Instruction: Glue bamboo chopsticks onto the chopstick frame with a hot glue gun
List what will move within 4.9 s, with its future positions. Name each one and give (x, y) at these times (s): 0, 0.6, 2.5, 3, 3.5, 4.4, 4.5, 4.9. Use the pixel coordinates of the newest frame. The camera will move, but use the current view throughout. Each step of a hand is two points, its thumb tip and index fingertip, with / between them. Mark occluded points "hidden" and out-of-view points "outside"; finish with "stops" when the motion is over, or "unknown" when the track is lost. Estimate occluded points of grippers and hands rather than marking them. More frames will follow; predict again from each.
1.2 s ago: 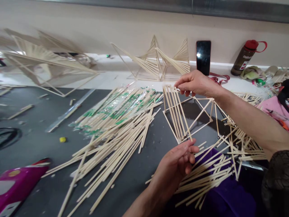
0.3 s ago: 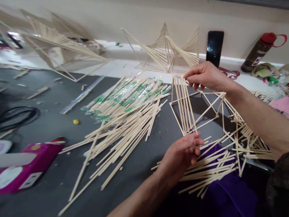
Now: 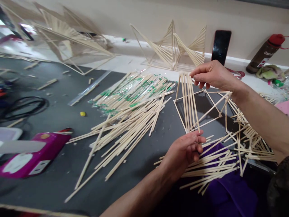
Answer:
bamboo chopstick: (195, 104) (195, 104) hidden hidden (184, 162) (155, 141) (148, 136) (144, 134)
left hand: (198, 136)/(203, 133) (199, 137)/(204, 134) (140, 154)/(147, 147) (88, 169)/(95, 164) (112, 159)/(116, 156) (110, 156)/(115, 154) (111, 156)/(117, 154) (109, 152)/(112, 151)

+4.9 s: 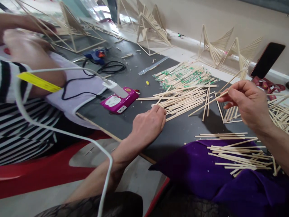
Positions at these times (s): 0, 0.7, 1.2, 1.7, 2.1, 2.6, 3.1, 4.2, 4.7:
bamboo chopstick: (209, 104) (195, 96) (227, 116) (233, 103) (243, 108) (273, 127) (283, 103) (241, 97) (239, 96)
left hand: (165, 114)/(162, 115) (191, 115)/(188, 110) (230, 116)/(228, 115) (247, 109)/(237, 110) (256, 112)/(247, 112) (275, 136)/(271, 137) (269, 129)/(267, 131) (236, 119)/(236, 118) (237, 117)/(234, 118)
right hand: (226, 90)/(229, 93) (199, 99)/(198, 99) (224, 127)/(234, 135) (240, 131)/(241, 141) (248, 138)/(247, 145) outside outside (240, 82)/(246, 83) (240, 84)/(243, 84)

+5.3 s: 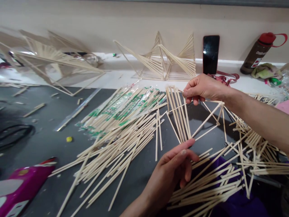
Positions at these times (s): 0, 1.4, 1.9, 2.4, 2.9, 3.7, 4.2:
bamboo chopstick: (187, 116) hidden hidden hidden (139, 195) (116, 161) (172, 105)
pair of bamboo chopsticks: hidden hidden hidden hidden (52, 148) (115, 173) hidden
left hand: (189, 149)/(194, 142) (137, 168)/(137, 151) (85, 169)/(96, 157) (100, 156)/(106, 154) (68, 153)/(78, 145) (120, 169)/(123, 161) (135, 168)/(140, 150)

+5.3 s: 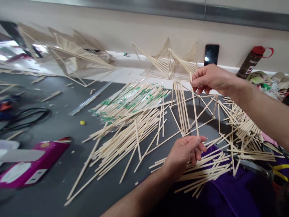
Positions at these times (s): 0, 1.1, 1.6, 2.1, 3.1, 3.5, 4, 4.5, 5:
bamboo chopstick: (195, 105) (204, 104) (203, 118) (202, 137) (191, 150) (182, 164) (147, 142) (146, 147) (146, 147)
bunch of bamboo chopsticks: hidden hidden hidden (108, 148) (104, 118) (110, 108) (129, 108) (123, 107) (140, 114)
left hand: (203, 136)/(206, 142) (196, 159)/(199, 162) (96, 158)/(94, 160) (101, 154)/(106, 151) (107, 126)/(108, 133) (122, 114)/(124, 112) (138, 114)/(138, 112) (136, 112)/(137, 110) (143, 113)/(143, 113)

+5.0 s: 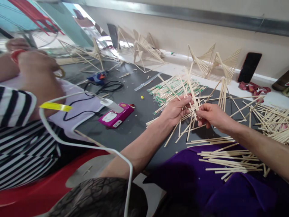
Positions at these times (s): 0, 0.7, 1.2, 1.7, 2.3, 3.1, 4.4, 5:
bunch of bamboo chopsticks: (191, 96) (194, 98) (212, 113) (212, 115) (212, 115) (211, 116) (196, 104) (196, 104)
left hand: (192, 97)/(193, 97) (198, 99)/(203, 100) (221, 124)/(221, 127) (217, 119)/(219, 123) (219, 122)/(218, 126) (216, 124)/(218, 128) (202, 104)/(204, 102) (201, 104)/(203, 102)
right hand: (195, 113)/(198, 116) (198, 121)/(202, 126) (211, 110)/(211, 111) (214, 110)/(215, 111) (213, 110)/(214, 112) (214, 110)/(209, 92) (213, 111)/(211, 113) (206, 128)/(208, 132)

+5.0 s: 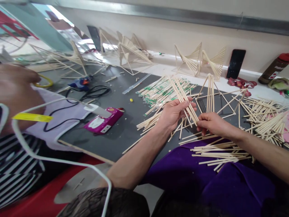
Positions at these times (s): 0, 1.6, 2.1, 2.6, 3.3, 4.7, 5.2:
bunch of bamboo chopsticks: (185, 102) (179, 101) (165, 112) (167, 113) (178, 99) (163, 89) (162, 92)
left hand: (190, 102)/(192, 100) (183, 98)/(187, 100) (163, 116)/(162, 117) (163, 120)/(161, 123) (173, 102)/(172, 104) (163, 96)/(159, 102) (160, 100)/(158, 106)
right hand: (197, 124)/(199, 128) (193, 136)/(200, 142) (196, 142)/(200, 146) (195, 142)/(198, 145) (194, 142)/(198, 146) (174, 124)/(173, 125) (169, 124)/(167, 116)

